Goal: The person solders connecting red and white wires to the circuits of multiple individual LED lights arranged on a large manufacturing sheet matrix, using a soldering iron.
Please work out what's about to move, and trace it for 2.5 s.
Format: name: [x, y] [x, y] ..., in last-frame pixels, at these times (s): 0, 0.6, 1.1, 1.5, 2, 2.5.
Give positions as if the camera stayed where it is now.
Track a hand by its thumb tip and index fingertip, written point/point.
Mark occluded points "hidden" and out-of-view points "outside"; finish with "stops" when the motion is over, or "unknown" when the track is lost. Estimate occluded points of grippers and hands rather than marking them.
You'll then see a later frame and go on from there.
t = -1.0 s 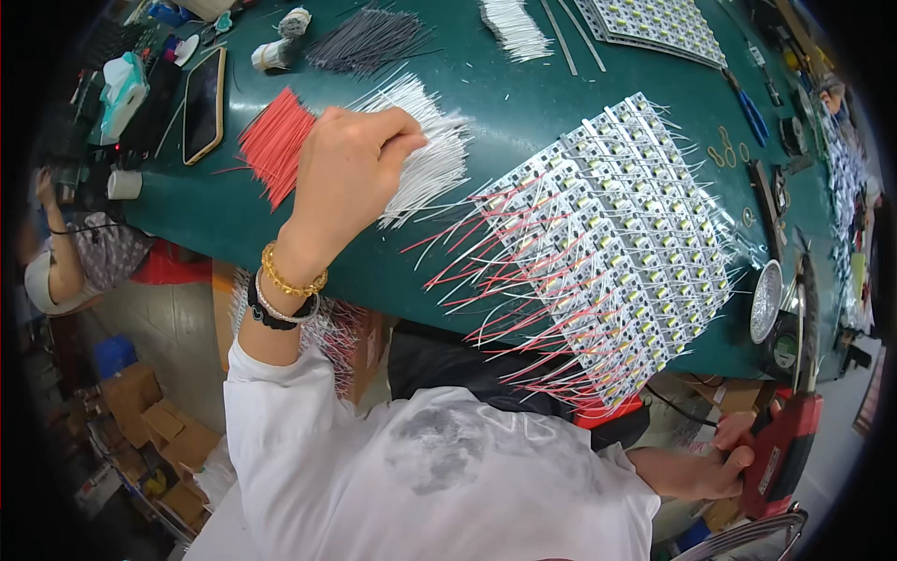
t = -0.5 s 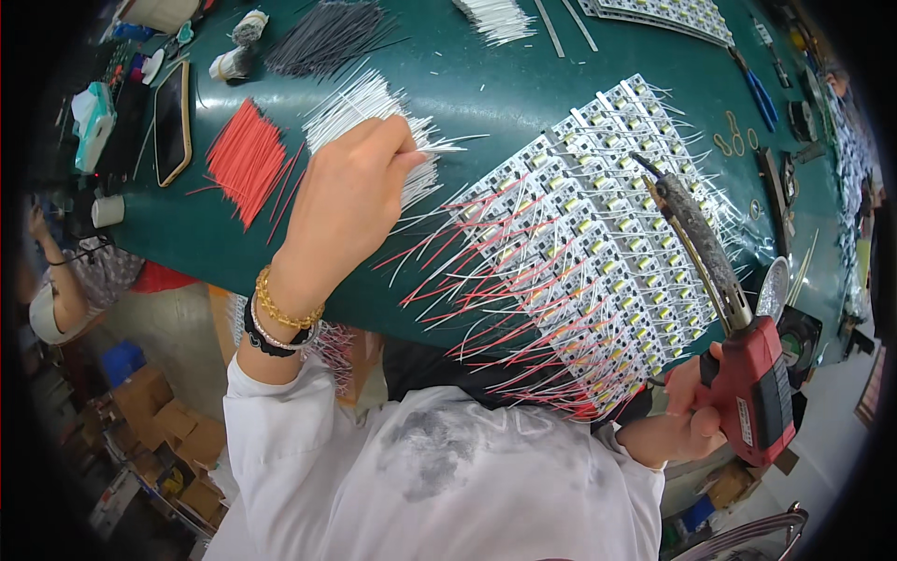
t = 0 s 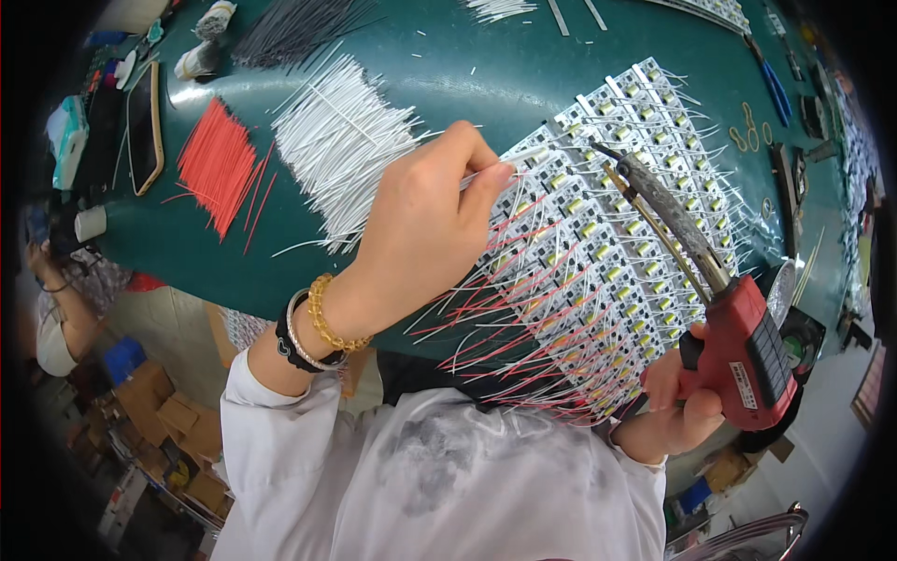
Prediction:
red soldering gun: [725, 292] [674, 273] [684, 281] [697, 296] [678, 309] [678, 310]
small bunch of white wires: [513, 160] [471, 184] [471, 186] [485, 139] [484, 215] [492, 217]
left hand: [497, 170]/[483, 172] [490, 176]/[473, 181] [489, 179]/[472, 183] [477, 158]/[461, 169] [508, 199]/[491, 204] [510, 203]/[494, 208]
right hand: [706, 409]/[703, 316] [688, 381]/[661, 320] [687, 380]/[666, 307] [692, 397]/[681, 320] [679, 408]/[669, 333] [665, 409]/[661, 343]

